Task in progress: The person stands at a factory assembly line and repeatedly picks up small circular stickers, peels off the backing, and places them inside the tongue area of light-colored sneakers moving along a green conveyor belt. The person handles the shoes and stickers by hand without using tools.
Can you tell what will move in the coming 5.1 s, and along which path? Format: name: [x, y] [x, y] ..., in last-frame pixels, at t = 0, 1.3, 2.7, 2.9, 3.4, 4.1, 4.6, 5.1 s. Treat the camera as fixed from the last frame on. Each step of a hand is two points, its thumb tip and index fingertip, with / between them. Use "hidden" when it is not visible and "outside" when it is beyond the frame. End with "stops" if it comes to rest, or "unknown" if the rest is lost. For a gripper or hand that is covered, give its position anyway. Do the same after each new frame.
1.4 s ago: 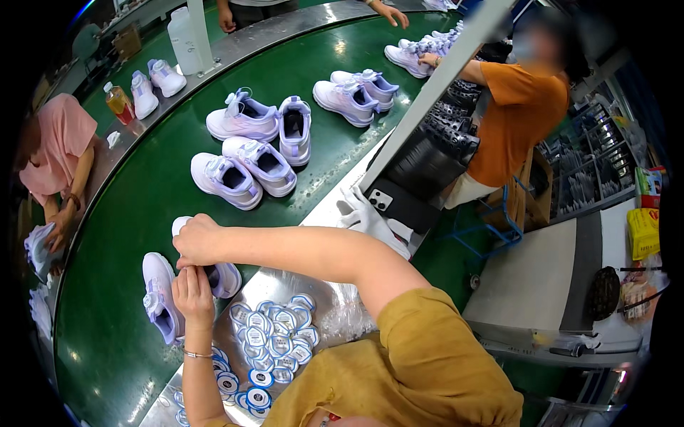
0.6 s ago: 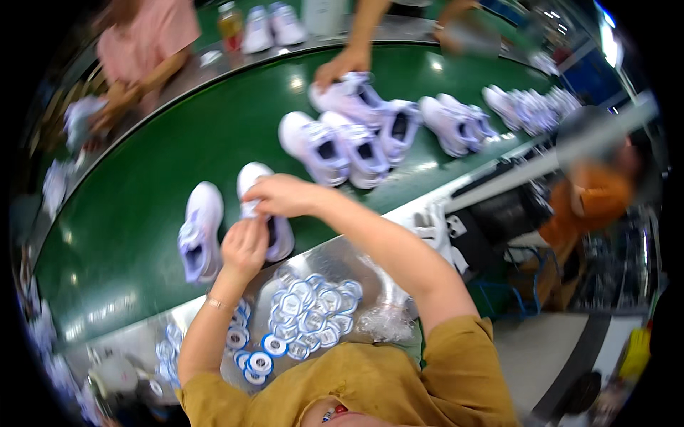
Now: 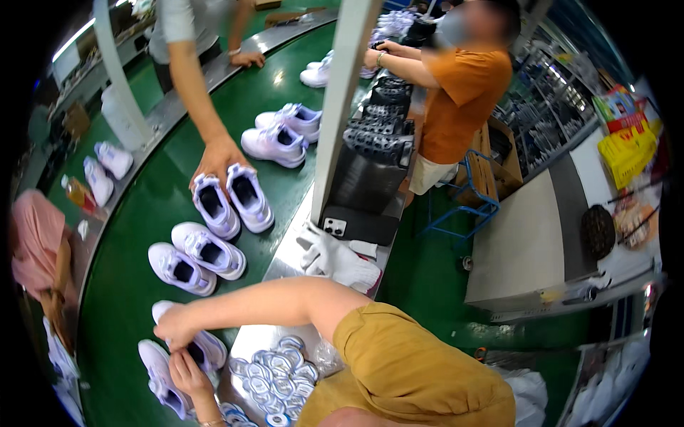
lavender sneaker: [164, 376] [164, 376] [157, 317] [174, 286] [182, 304] stops
lavender sneaker: [197, 339] [193, 340] [188, 299] [204, 259] [199, 274] stops
lavender sneaker: [182, 269] [182, 269] [212, 231] [202, 238] stops
lavender sneaker: [208, 250] [208, 250] [236, 200] [237, 222] stops
thin clear plastic loop fastener: hidden hidden hidden hidden hidden hidden [283, 270] [286, 247]
left hand: [186, 358]/[179, 348] [190, 363]/[176, 355] [206, 326]/[190, 319] [233, 280]/[214, 275] [330, 324]/[304, 313] [324, 309]/[294, 299] [330, 308]/[301, 295] [330, 306]/[303, 294]
right hand: [177, 351]/[175, 338] [183, 345]/[171, 345] [236, 232]/[237, 223] [288, 264]/[284, 259] [284, 281]/[280, 273] [278, 264]/[276, 256] [278, 262]/[278, 262] [285, 237]/[285, 236]

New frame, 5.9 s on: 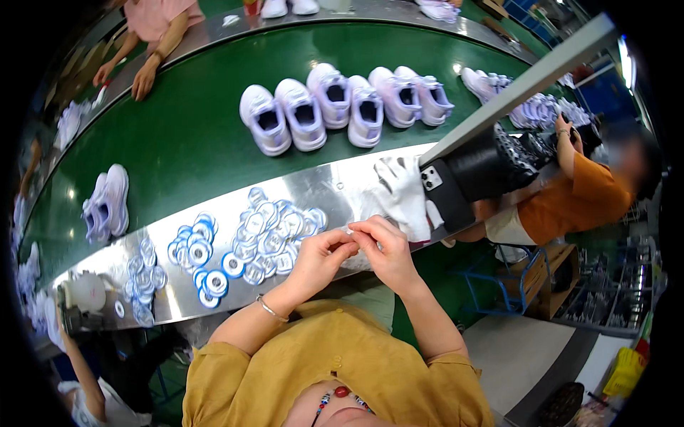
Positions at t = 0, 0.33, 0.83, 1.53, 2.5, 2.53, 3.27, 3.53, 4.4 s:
round blue-rimmed tag with grey print: hidden hidden [259, 221] [247, 221] [286, 218] [286, 219] [255, 261] [244, 259] [239, 247]
thin clear plastic loop fastener: [348, 232] [340, 228] [317, 225] [290, 220] [290, 212] [289, 212] [248, 258] [238, 255] [229, 245]
left hand: [353, 245]/[356, 241] [271, 243]/[276, 241] [264, 236]/[257, 220] [242, 226]/[242, 223] [288, 225]/[288, 215] [289, 225]/[289, 216] [232, 262]/[228, 256] [208, 252]/[195, 244] [191, 242]/[191, 237]
right hand: [359, 233]/[356, 225] [347, 234]/[344, 229] [321, 230]/[319, 227] [294, 227]/[295, 220] [298, 214]/[299, 211] [298, 214]/[299, 212] [253, 261]/[257, 258] [243, 261]/[249, 258] [230, 244]/[237, 247]

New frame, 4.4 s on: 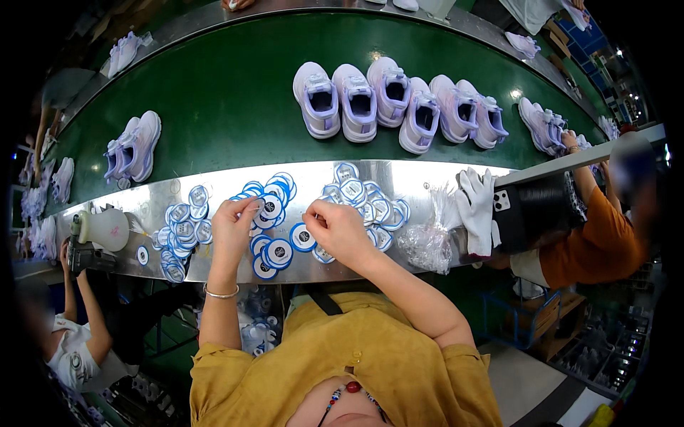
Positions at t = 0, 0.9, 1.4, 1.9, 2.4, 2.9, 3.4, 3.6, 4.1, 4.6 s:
lavender sneaker: [316, 99] [316, 99] [316, 99] [316, 99] [316, 99] [280, 96] [274, 98] [272, 98] [238, 108] [238, 108]
round blue-rimmed tag with grey print: [316, 220] [343, 188] hidden hidden hidden hidden hidden hidden [280, 137] hidden
round blue-rimmed tag with black center: [254, 203] [331, 183] [318, 165] [292, 190] hidden hidden hidden hidden [280, 136] hidden
thin clear plastic loop fastener: [305, 216] [346, 178] [331, 148] [292, 188] [304, 132] [296, 133] [287, 131] [279, 131] [277, 114] [261, 120]
left hand: [255, 203]/[255, 197] [326, 181]/[327, 179] [319, 159]/[317, 162] [281, 190]/[280, 191] [294, 126]/[293, 128] [285, 129]/[284, 132] [279, 129]/[281, 134] [267, 129]/[269, 132] [275, 117]/[279, 120] [255, 127]/[260, 116]
right hand: [308, 215]/[313, 219] [353, 183]/[356, 183] [333, 171]/[341, 172] [300, 196]/[300, 194] [315, 136]/[315, 138] [305, 137]/[305, 137] [294, 132]/[294, 136] [290, 134]/[291, 129] [284, 116]/[283, 114] [269, 122]/[267, 118]

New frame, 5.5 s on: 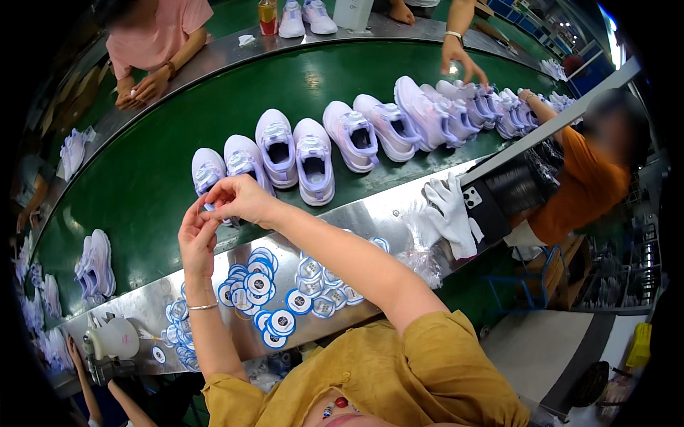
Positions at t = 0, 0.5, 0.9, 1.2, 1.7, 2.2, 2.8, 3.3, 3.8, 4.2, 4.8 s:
round blue-rimmed tag with grey print: hidden hidden hidden hidden [324, 241] [316, 253] [305, 262] [302, 271] [296, 281] hidden hidden
thin clear plastic loop fastener: [206, 206] [205, 211] [221, 228] hidden hidden hidden hidden hidden hidden hidden hidden
thin clear plastic loop fastener: hidden hidden hidden hidden [372, 234] [361, 243] [313, 251] [299, 264] [289, 276] [304, 298] [305, 286]
left hand: [216, 217]/[207, 195] [210, 218]/[206, 205] [235, 238]/[236, 231] [249, 255]/[245, 241] [330, 248]/[314, 236] [315, 259]/[312, 253] [298, 262]/[301, 256] [297, 275]/[295, 269] [292, 281]/[293, 282] [253, 308]/[251, 305] [261, 286]/[251, 279]
right hand: [214, 216]/[210, 205] [210, 219]/[209, 212] [226, 231]/[223, 228] [316, 177]/[306, 176] [375, 237]/[373, 236] [361, 241]/[364, 244] [317, 252]/[321, 252] [304, 262]/[304, 261] [297, 279]/[295, 276] [306, 300]/[310, 298] [305, 285]/[308, 285]

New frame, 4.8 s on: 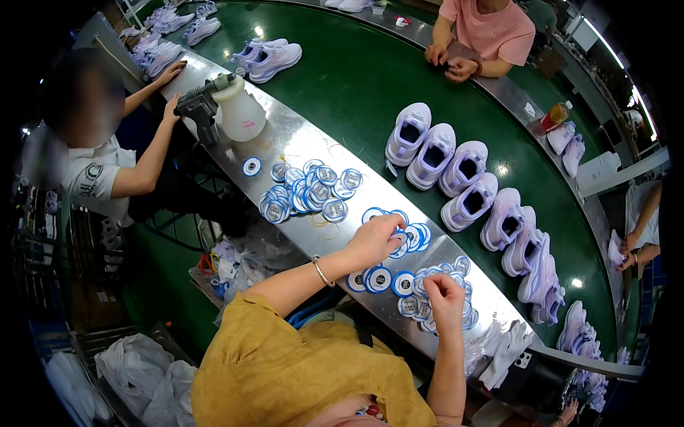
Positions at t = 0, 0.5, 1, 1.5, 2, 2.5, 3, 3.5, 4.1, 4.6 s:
lavender sneaker: [469, 202] [469, 202] [469, 202] [469, 202] [467, 179] [445, 161] stops
round blue-rimmed tag with black center: [397, 230] [413, 232] [417, 239] [421, 227] hidden hidden hidden hidden hidden hidden
thin clear plastic loop fastener: [424, 281] [425, 234] [424, 232] [423, 220] [446, 197] [431, 172] [432, 159] [436, 151] [428, 142] [422, 141]
left hand: [400, 243]/[400, 232] [412, 233]/[413, 229] [415, 232]/[417, 234] [423, 215]/[419, 218] [445, 180]/[440, 178] [429, 173]/[430, 170] [419, 145]/[421, 146] [424, 147]/[430, 143] [414, 143]/[414, 135] [409, 145]/[411, 135]
right hand: [426, 280]/[426, 282] [428, 240]/[427, 242] [429, 239]/[427, 244] [425, 227]/[424, 228] [461, 202]/[457, 204] [429, 188]/[435, 184] [438, 191]/[440, 188] [438, 159]/[441, 158] [436, 156]/[440, 154] [429, 154]/[433, 151]

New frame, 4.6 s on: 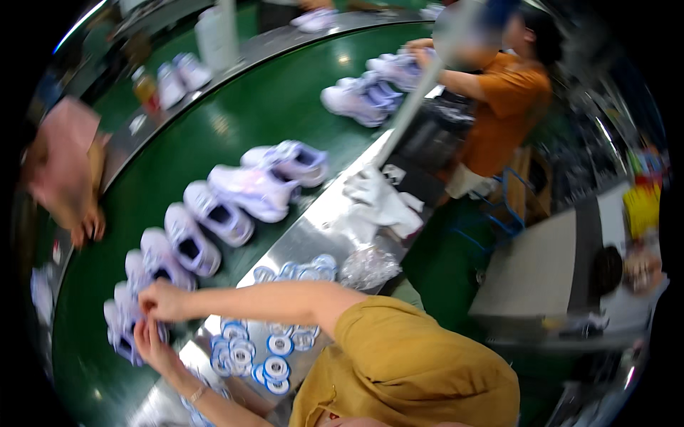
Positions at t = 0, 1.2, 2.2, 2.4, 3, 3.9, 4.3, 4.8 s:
lavender sneaker: [192, 239] [192, 239] [192, 239] [155, 279] [180, 260] [184, 280] stops
lavender sneaker: [219, 212] [219, 212] [182, 251] [187, 253] [210, 232] [207, 247] stops
lavender sneaker: [252, 192] [252, 192] [223, 206] [229, 200] [235, 202] stops
lavender sneaker: [290, 162] [290, 162] [259, 182] [264, 173] [265, 186] stops
thin clear plastic loop fastener: [144, 315] [159, 325] hidden hidden hidden hidden hidden hidden
thin clear plastic loop fastener: hidden hidden hidden hidden hidden [327, 228] [328, 200] [293, 272]
left hand: [151, 324]/[142, 317] [165, 329]/[161, 324] [214, 269]/[205, 250] [213, 278]/[189, 260] [235, 251]/[215, 237] [367, 274]/[354, 253] [367, 276]/[354, 256] [278, 295]/[260, 288]
right hand: [152, 315]/[149, 310] [162, 330]/[160, 325] [248, 220]/[231, 209] [256, 212]/[242, 200] [314, 242]/[309, 236] [321, 217]/[319, 217] [335, 170]/[332, 168] [297, 274]/[296, 272]

